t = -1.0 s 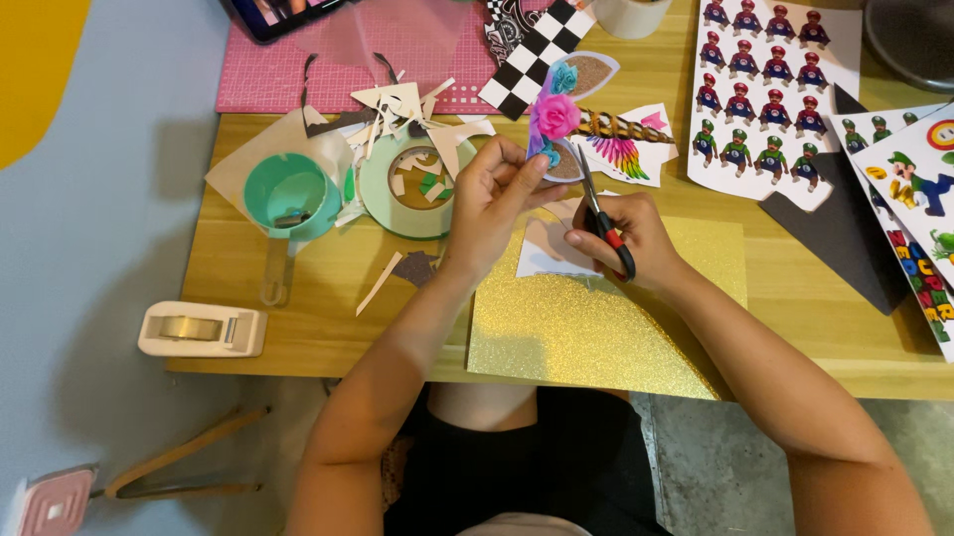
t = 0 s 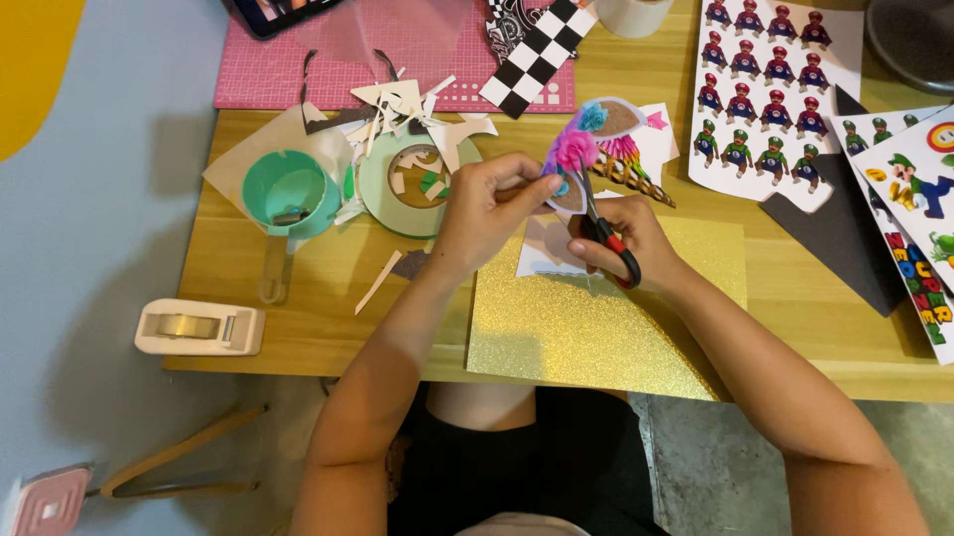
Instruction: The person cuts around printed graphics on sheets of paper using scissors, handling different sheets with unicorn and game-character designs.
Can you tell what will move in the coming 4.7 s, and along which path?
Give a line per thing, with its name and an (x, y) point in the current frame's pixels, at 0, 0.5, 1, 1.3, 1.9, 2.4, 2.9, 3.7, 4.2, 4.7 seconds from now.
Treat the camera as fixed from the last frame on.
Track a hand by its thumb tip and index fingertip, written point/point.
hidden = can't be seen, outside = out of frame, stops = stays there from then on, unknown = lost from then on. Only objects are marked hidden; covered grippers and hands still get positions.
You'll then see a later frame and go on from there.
red and black scissors: (602, 226) (599, 228) (610, 234) (616, 241) (610, 238) (606, 229) (607, 203) (719, 239) (726, 242) (733, 242)
unicorn horn and ears cutout: (581, 152) (579, 159) (584, 171) (585, 182) (580, 181) (576, 183) (546, 156) (684, 270) (693, 268) (703, 267)
white paper offcut: (549, 250) (549, 250) (549, 250) (549, 250) (549, 250) (549, 250) (549, 250) (612, 233) (573, 204) (479, 157)
left hand: (555, 183)/(552, 190) (549, 186)/(550, 190) (565, 191)/(558, 185) (583, 214)/(584, 203) (583, 213)/(584, 204) (590, 211)/(592, 213) (556, 178)/(557, 176) (603, 265)/(598, 206) (610, 267)/(629, 227) (557, 244)/(538, 177)
right hand: (567, 245)/(585, 253) (568, 251)/(586, 255) (581, 253)/(589, 259) (639, 261)/(587, 249) (607, 258)/(584, 240) (597, 256)/(582, 249) (617, 220)/(578, 231) (693, 264)/(691, 270) (706, 256)/(698, 257) (713, 258)/(703, 258)

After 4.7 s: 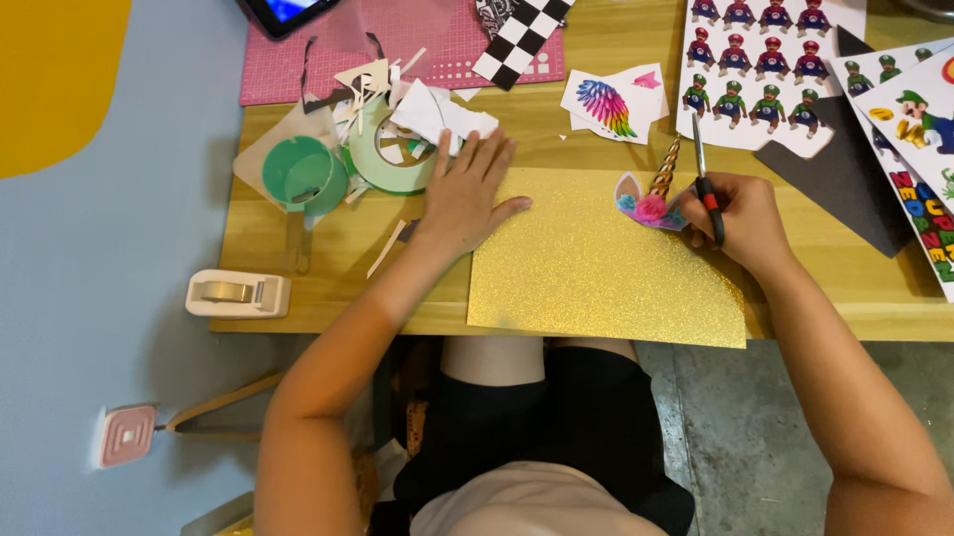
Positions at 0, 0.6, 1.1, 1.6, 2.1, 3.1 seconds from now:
red and black scissors: (705, 188) (705, 192) (727, 177) (717, 181) (714, 182) (648, 103)
white paper offcut: (441, 119) (412, 123) (400, 133) stops
paper with rainbow wing print: (605, 107) (605, 107) (611, 117) (599, 135) (617, 162) (617, 162)
paper with pink banner and rainbow print: (645, 82) (645, 82) (645, 82) (610, 104) (613, 116) (573, 135)
light green tape roll: (396, 146) (384, 146) (374, 150) stops
left hand: (530, 200)/(510, 139) (511, 173)/(496, 119) (591, 123)/(603, 100) (570, 141)/(565, 106) (622, 139)/(586, 75) (540, 105)/(546, 110)
right hand: (686, 205)/(679, 207) (681, 198)/(682, 208) (704, 172)/(719, 172) (693, 180)/(717, 188) (690, 183)/(717, 193) (614, 119)/(617, 122)

